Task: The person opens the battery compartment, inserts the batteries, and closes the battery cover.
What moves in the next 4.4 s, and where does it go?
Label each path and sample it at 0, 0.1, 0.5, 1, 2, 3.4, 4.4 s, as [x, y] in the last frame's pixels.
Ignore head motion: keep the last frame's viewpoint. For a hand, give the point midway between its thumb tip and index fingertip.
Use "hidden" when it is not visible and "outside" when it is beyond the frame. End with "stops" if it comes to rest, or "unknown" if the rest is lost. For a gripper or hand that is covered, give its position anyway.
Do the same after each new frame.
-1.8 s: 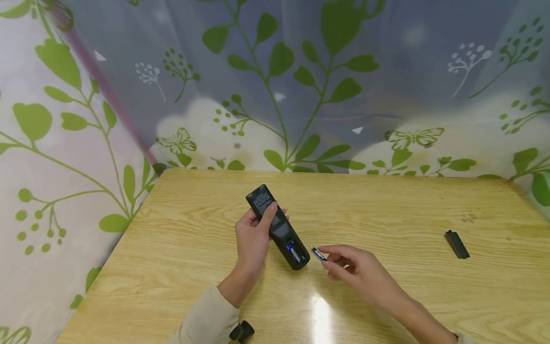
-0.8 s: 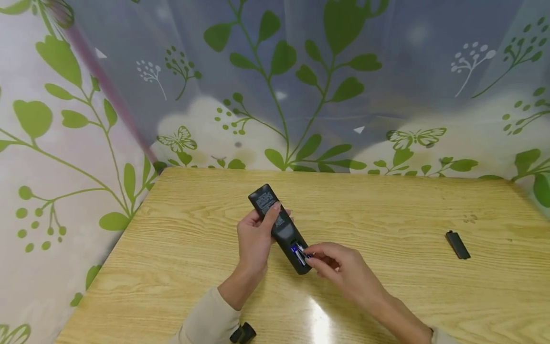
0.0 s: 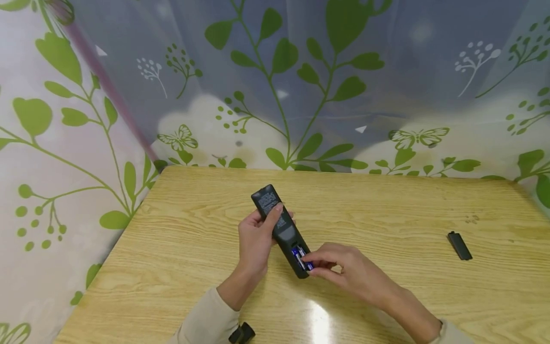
blue and silver battery: [305, 259] [305, 259] [305, 258] [304, 254] [301, 248] [301, 246] [297, 248]
right hand: [305, 264] [305, 264] [306, 264] [304, 254] [308, 249] [313, 244] [395, 222]

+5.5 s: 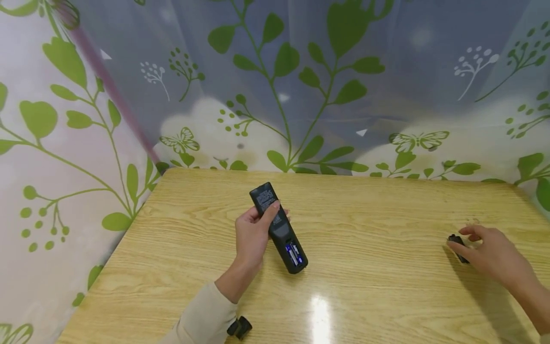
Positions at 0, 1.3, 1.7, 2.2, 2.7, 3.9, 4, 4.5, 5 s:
black battery cover: [458, 247] [454, 245] [443, 237] [415, 234] [383, 234] [313, 249] [310, 250] [302, 259] [300, 261]
right hand: [444, 234] [441, 234] [429, 225] [401, 223] [371, 225] [306, 244] [303, 245] [298, 253] [295, 251]

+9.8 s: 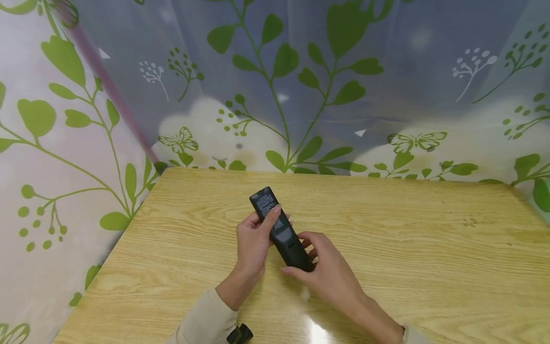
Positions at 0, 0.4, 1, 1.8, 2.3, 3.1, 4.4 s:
black remote control: [281, 231] [283, 233] [285, 230] [288, 230] [290, 230] [291, 234] [296, 233]
right hand: [289, 248] [291, 249] [294, 247] [293, 246] [296, 245] [296, 247] [306, 248]

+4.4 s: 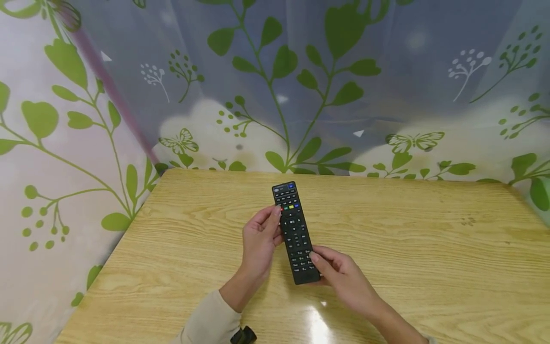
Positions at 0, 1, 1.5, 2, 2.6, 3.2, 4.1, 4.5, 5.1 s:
black remote control: [296, 232] [310, 239] [318, 240] [325, 239] [325, 239] [323, 241] [322, 245] stops
left hand: [282, 207] [297, 212] [304, 213] [309, 214] [311, 216] [309, 219] [309, 224] stops
right hand: [305, 247] [316, 247] [325, 246] [329, 244] [330, 242] [328, 245] [328, 248] stops

